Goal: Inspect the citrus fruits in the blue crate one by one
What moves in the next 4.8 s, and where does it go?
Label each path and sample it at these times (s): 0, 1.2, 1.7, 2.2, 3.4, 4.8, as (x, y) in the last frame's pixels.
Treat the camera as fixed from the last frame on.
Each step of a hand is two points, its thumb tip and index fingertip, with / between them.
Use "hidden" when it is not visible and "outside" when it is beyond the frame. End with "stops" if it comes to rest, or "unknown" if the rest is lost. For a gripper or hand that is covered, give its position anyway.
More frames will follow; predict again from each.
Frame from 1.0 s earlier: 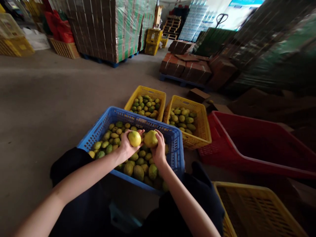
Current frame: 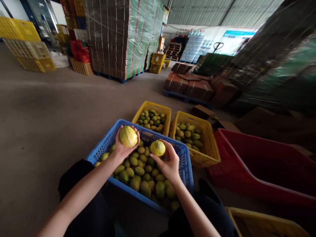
large yellow lemon: (128, 137) (144, 150) (145, 144) (145, 149) (140, 142) (134, 131)
small yellow-green lemon: (157, 148) (158, 155) (161, 154) (163, 158) (164, 163) (158, 162)
left hand: (125, 126)/(132, 126) (137, 139)/(140, 140) (141, 137)/(146, 137) (142, 140)/(147, 140) (136, 134)/(146, 137) (133, 132)/(137, 126)
right hand: (150, 155)/(157, 143) (152, 159)/(156, 150) (160, 154)/(162, 153) (164, 148)/(162, 154) (165, 152)/(162, 154) (159, 155)/(158, 156)

